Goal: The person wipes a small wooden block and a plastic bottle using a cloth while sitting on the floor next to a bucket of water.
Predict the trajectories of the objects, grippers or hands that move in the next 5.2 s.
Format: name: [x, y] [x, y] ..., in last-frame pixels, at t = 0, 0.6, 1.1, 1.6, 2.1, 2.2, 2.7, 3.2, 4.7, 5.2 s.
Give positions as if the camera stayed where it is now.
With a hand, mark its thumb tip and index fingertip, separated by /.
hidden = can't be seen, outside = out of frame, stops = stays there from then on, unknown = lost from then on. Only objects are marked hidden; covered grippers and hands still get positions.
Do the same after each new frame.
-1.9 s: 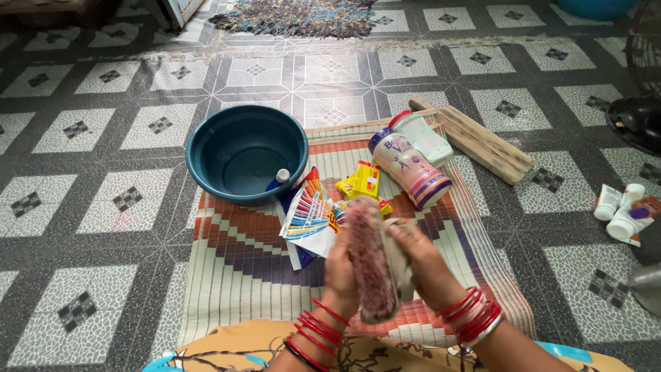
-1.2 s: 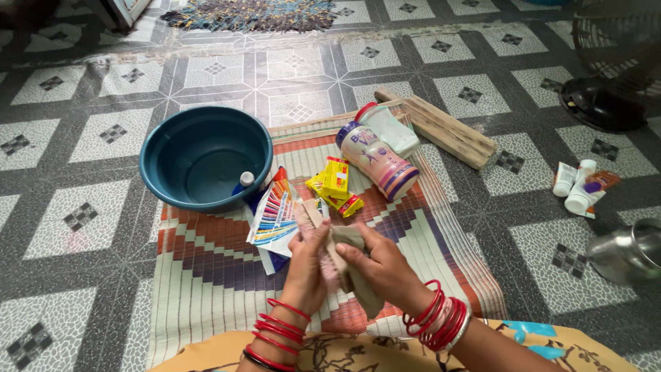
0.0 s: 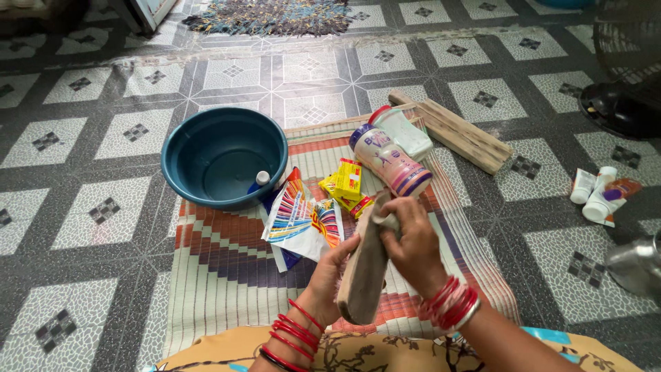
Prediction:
wooden scrub brush with pink bristles: [365, 263] [369, 264] [359, 260] [334, 232] [353, 227] [355, 226] [361, 240] [358, 239] [356, 245] [358, 246]
beige wiping cloth: [385, 218] [391, 215] [374, 232] [373, 279] [391, 227] [395, 224] [377, 222] [377, 219] [366, 225] [369, 220]
left hand: [354, 237]/[382, 250] [361, 240]/[384, 253] [350, 234]/[372, 243] [332, 220]/[324, 200] [350, 235]/[328, 193] [361, 238]/[341, 200] [388, 258]/[360, 218] [384, 256]/[359, 215] [375, 246]/[361, 221] [377, 254]/[363, 221]
right hand: [384, 226]/[387, 210] [390, 224]/[393, 209] [375, 236]/[376, 221] [357, 247]/[353, 232] [390, 263]/[376, 216] [389, 256]/[380, 211] [382, 226]/[376, 205] [385, 230]/[375, 204] [368, 236]/[366, 216] [372, 232]/[372, 213]

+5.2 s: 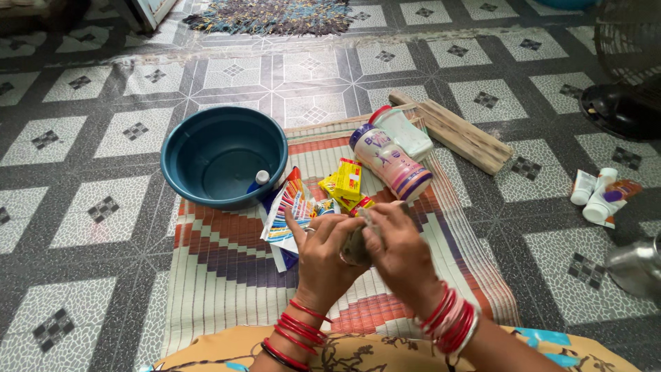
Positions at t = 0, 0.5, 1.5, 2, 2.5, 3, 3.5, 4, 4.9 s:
wooden scrub brush with pink bristles: [356, 245] [361, 231] [236, 169] [236, 180] [235, 188] [234, 195] [228, 193] stops
beige wiping cloth: [368, 219] [389, 198] [354, 219] [315, 225] [311, 226] [244, 223] [293, 227] [362, 225] [363, 217]
white detergent pouch with colorful stripes: [289, 212] [289, 212] [289, 212] [289, 212] [289, 212] [289, 212] [289, 212] [289, 212] [306, 218]
left hand: [376, 253]/[362, 221] [376, 252]/[350, 217] [216, 188]/[211, 154] [209, 174]/[221, 159] [218, 195]/[230, 170] [212, 208]/[231, 177] [245, 194]/[263, 172] [267, 227]/[244, 215] [291, 219]/[296, 207]
right hand: [371, 231]/[371, 212] [388, 207]/[390, 190] [352, 217]/[349, 207] [248, 221]/[244, 202] [246, 222]/[246, 208] [244, 232]/[243, 215] [295, 236]/[294, 220] [357, 226]/[361, 218] [356, 217]/[362, 211]

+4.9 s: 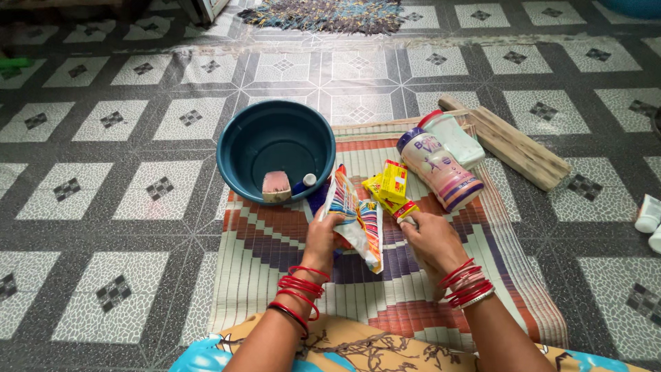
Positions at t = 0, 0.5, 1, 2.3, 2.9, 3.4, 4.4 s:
beige wiping cloth: [410, 223] [437, 258] [380, 227] [357, 221] [353, 227] [417, 247] [368, 235]
white detergent pouch with colorful stripes: [354, 219] [387, 229] [373, 253] [404, 237] [401, 241] [381, 246] [394, 232]
left hand: [338, 218]/[343, 207] [357, 227]/[380, 209] [355, 223]/[372, 215] [348, 218]/[371, 214] [344, 213]/[368, 216] [358, 213]/[388, 216] [342, 215]/[366, 218]
right hand: [404, 223]/[409, 218] [438, 205]/[448, 202] [380, 228]/[385, 217] [362, 247]/[363, 225] [360, 251]/[359, 228] [410, 227]/[402, 216] [374, 251]/[371, 230]

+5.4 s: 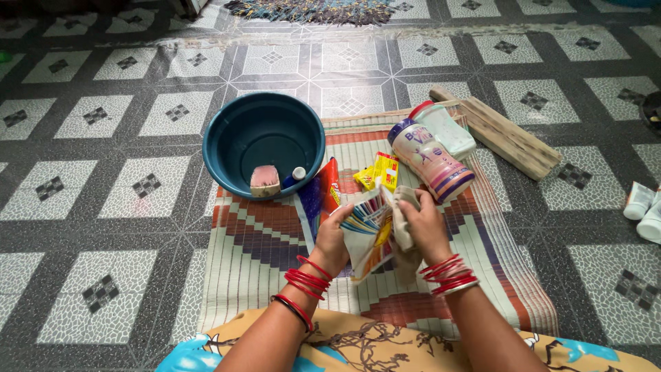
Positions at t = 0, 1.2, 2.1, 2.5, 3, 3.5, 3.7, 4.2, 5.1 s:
beige wiping cloth: [404, 222] [457, 285] [368, 223] [412, 216] [400, 217] [400, 217] [359, 236] [406, 212] [387, 214]
white detergent pouch with colorful stripes: [369, 229] [389, 244] [364, 261] [382, 256] [381, 255] [377, 252] [397, 250] [383, 252] [371, 255]
left hand: [350, 206]/[369, 203] [354, 234]/[363, 228] [344, 246]/[339, 238] [358, 249]/[354, 233] [347, 245]/[349, 232] [345, 245]/[348, 234] [344, 246]/[347, 236] [361, 246]/[359, 236] [352, 232]/[357, 221]
right hand: [403, 204]/[404, 199] [438, 280]/[428, 270] [371, 255]/[368, 229] [406, 242]/[411, 228] [406, 240]/[404, 217] [401, 241]/[399, 217] [368, 253]/[367, 229] [408, 239]/[411, 217] [387, 235]/[381, 215]

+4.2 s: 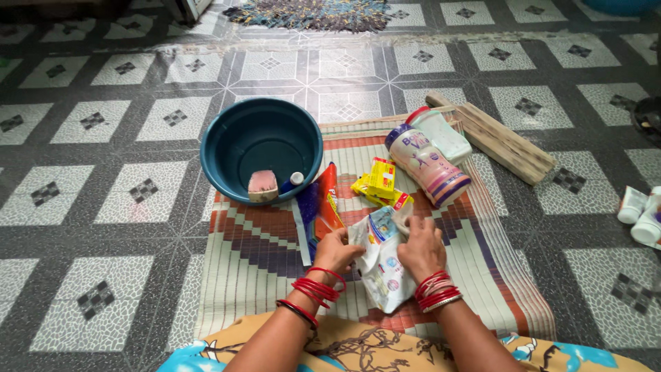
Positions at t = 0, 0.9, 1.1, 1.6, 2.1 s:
beige wiping cloth: [405, 217] [385, 219] [389, 222] [418, 209] [392, 225]
left hand: [360, 250]/[358, 240] [351, 237]/[356, 226] [352, 236]/[357, 225] [348, 232]/[352, 222] [345, 228]/[350, 220]
right hand: [407, 244]/[410, 222] [386, 240]/[379, 220] [386, 240]/[385, 220] [418, 234]/[418, 210] [400, 245]/[397, 230]

